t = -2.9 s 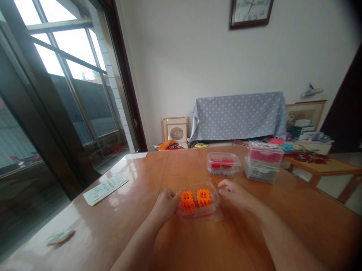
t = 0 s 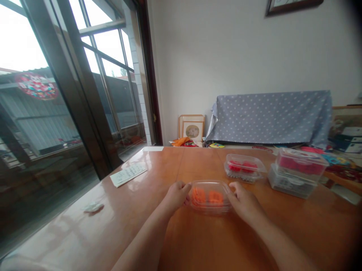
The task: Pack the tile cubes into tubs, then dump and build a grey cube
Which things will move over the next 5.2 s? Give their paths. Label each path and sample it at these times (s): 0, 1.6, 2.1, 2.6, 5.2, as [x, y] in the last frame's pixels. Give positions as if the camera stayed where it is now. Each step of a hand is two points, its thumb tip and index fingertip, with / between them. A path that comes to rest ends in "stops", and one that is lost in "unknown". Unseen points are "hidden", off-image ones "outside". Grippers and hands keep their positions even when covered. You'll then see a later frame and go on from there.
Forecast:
clear tub of orange cubes: [208, 200] [217, 206] [218, 209] [216, 207] [215, 197]
clear tub lid: [209, 193] [216, 199] [217, 203] [216, 202] [216, 192]
left hand: [191, 184]/[189, 194] [196, 198]/[198, 205] [196, 198]/[198, 206] [197, 197]/[198, 202] [201, 195]/[198, 200]

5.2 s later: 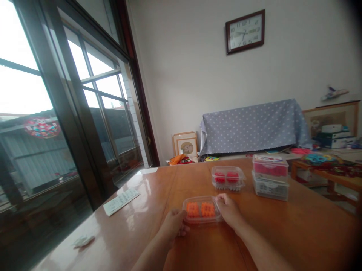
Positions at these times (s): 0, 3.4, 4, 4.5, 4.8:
clear tub of orange cubes: [201, 212] [227, 169] stops
clear tub lid: [202, 206] [227, 162] stops
left hand: [187, 211]/[185, 216] [200, 186]/[207, 191] [227, 175]/[236, 180] [248, 151]/[262, 157] [249, 150]/[266, 158]
right hand: [216, 198]/[217, 199] [253, 187]/[249, 190] [295, 177]/[287, 175] unknown

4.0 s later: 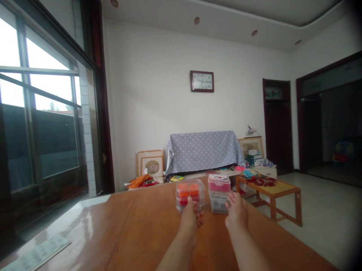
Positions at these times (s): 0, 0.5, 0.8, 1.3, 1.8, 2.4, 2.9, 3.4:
plastic box with picture label: [219, 184] [219, 184] [221, 184] [220, 195] [169, 242] [166, 242] [166, 240] [168, 238]
bunch of red tiles: [219, 187] [219, 187] [221, 187] [221, 198] [170, 246] [166, 252] [163, 252] [166, 251]
left hand: [189, 199]/[197, 202] [206, 173]/[216, 178] [206, 173]/[218, 179] [204, 191]/[210, 193] [156, 241]/[156, 238] unknown

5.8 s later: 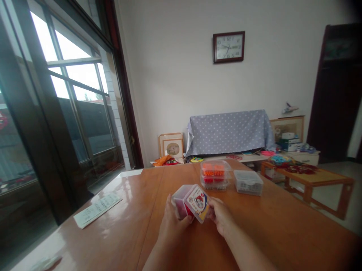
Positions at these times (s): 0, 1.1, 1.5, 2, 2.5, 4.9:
plastic box with picture label: [189, 203] [191, 197] [186, 193] [177, 189] [167, 192] [165, 188]
bunch of red tiles: [187, 211] [194, 213] [196, 215] [194, 214] [188, 214] [205, 215]
left hand: [187, 216]/[170, 195] [183, 207]/[174, 187] [181, 202]/[167, 185] [176, 196]/[158, 189] [164, 195]/[162, 195] [187, 194]/[185, 199]

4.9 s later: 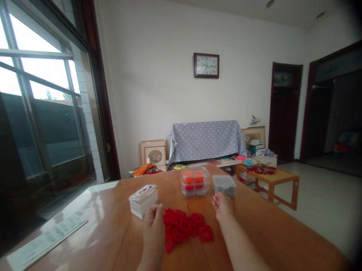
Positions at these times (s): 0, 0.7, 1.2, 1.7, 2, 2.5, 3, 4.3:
plain translucent plastic box: [224, 186] [224, 185] [224, 185] [225, 188] [226, 189] [231, 195] [219, 208] [202, 198]
bunch of grey tiles: [225, 189] [225, 189] [225, 189] [224, 190] [223, 191] [221, 201] [218, 215] [201, 222]
left hand: [166, 206]/[165, 212] [171, 206]/[169, 214] [170, 207]/[167, 214] [169, 207]/[167, 214] [169, 208]/[168, 217] [192, 215]/[192, 220] [187, 209]/[196, 208] [158, 201]/[173, 196]

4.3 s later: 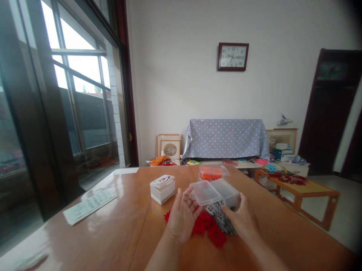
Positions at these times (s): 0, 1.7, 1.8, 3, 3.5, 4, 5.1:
plain translucent plastic box: [222, 194] [196, 192] [194, 194] [155, 176] [160, 176] [161, 171] [161, 171]
bunch of red tiles: [204, 225] [204, 225] [204, 225] [204, 225] [204, 225] [204, 225] [188, 220]
bunch of grey tiles: [221, 217] [178, 218] stops
left hand: [180, 190]/[192, 187] [182, 197]/[180, 189] [182, 197]/[182, 192] [151, 175]/[151, 185] [157, 175]/[154, 184] [165, 194]/[156, 195] [152, 198]/[149, 199]
right hand: [224, 205]/[237, 193] [212, 191]/[206, 193] [210, 190]/[204, 195] [209, 191]/[205, 192] [210, 190]/[205, 191] [211, 189]/[206, 191] [193, 215]/[195, 204]

